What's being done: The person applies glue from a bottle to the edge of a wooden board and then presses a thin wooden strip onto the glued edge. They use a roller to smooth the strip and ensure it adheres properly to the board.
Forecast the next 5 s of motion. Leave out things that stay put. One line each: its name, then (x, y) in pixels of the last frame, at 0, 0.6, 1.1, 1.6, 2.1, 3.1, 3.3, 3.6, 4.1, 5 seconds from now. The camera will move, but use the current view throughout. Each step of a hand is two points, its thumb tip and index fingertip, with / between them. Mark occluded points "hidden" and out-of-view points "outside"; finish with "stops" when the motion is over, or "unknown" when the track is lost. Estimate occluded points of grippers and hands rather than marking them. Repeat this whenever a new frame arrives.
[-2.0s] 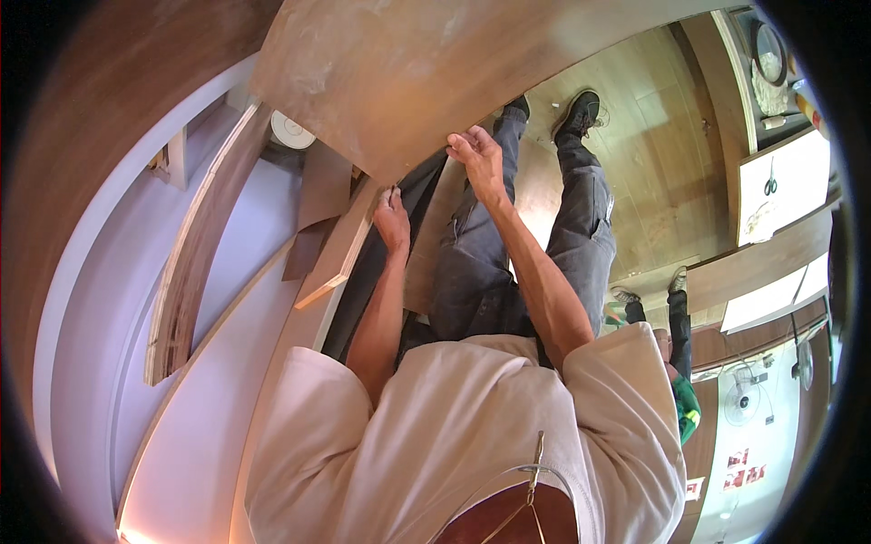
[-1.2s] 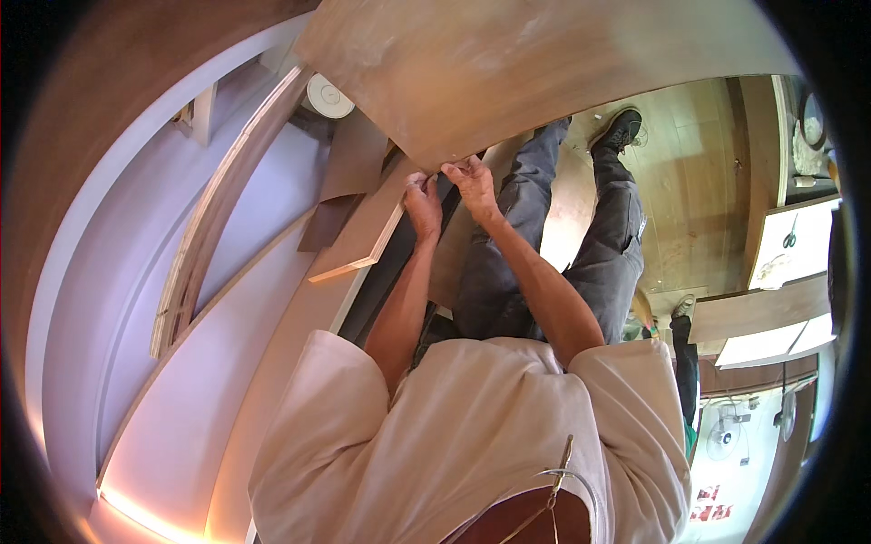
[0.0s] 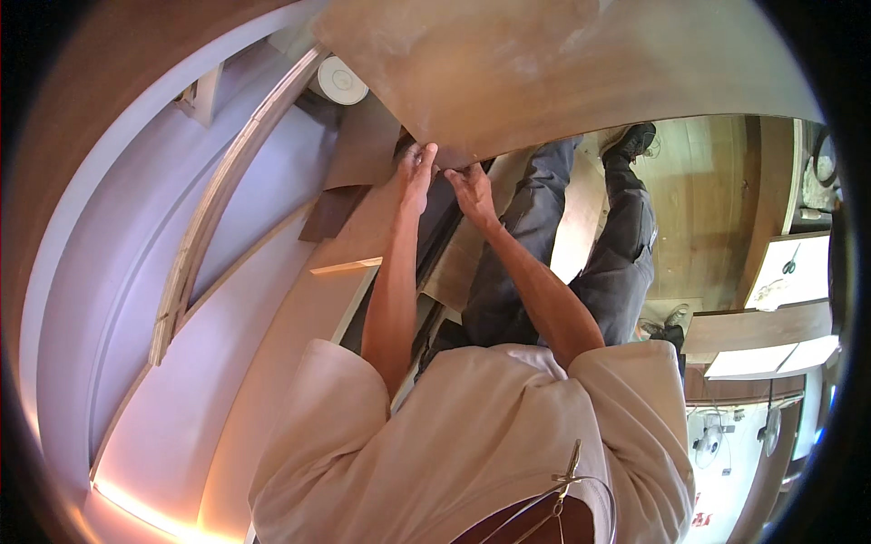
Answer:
small metal blade: hidden hidden hidden hidden (477, 170) (477, 167) (483, 171) (479, 169) (432, 176) (429, 178)
right hand: (448, 171)/(457, 158) (445, 172)/(454, 157) (462, 184)/(468, 171) (459, 179)/(473, 166) (477, 194)/(488, 180) (476, 179)/(485, 172) (486, 184)/(498, 177) (473, 182)/(482, 175) (456, 173)/(461, 168) (472, 159)/(494, 149)

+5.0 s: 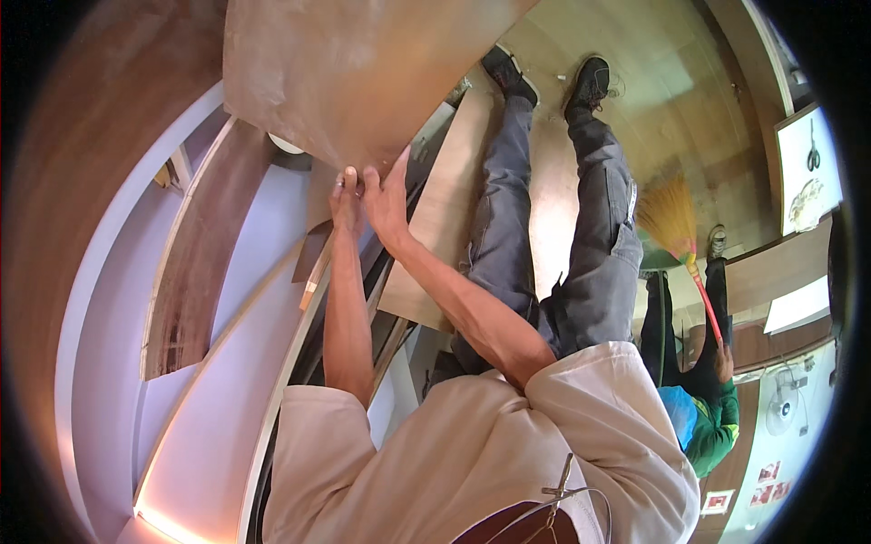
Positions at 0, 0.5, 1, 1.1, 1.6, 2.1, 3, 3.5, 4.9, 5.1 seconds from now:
left hand: (350, 169)/(358, 165) (348, 169)/(354, 167) (352, 171)/(358, 165) (352, 169)/(354, 164) (336, 153)/(338, 152) outside unknown
right hand: (372, 164)/(405, 147) (385, 171)/(400, 159) (368, 171)/(395, 149) (394, 129)/(431, 112) (421, 67)/(476, 50) (724, 50)/(702, 35) unknown

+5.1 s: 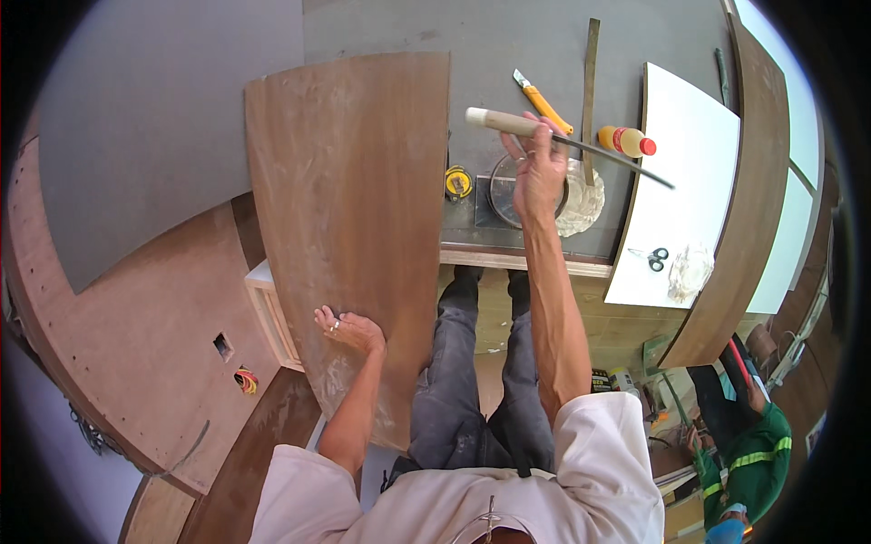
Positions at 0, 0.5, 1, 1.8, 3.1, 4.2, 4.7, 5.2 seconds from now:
hand saw with pale wooden handle: (561, 139) (541, 178) (534, 198) (524, 191) (536, 90) (533, 132) (542, 172) (525, 207)
right hand: (539, 127)/(536, 119) (527, 169)/(523, 159) (517, 188)/(513, 178) (511, 183)/(505, 176) (518, 75)/(512, 73) (522, 118)/(515, 115) (529, 159)/(523, 154) (506, 198)/(501, 189)

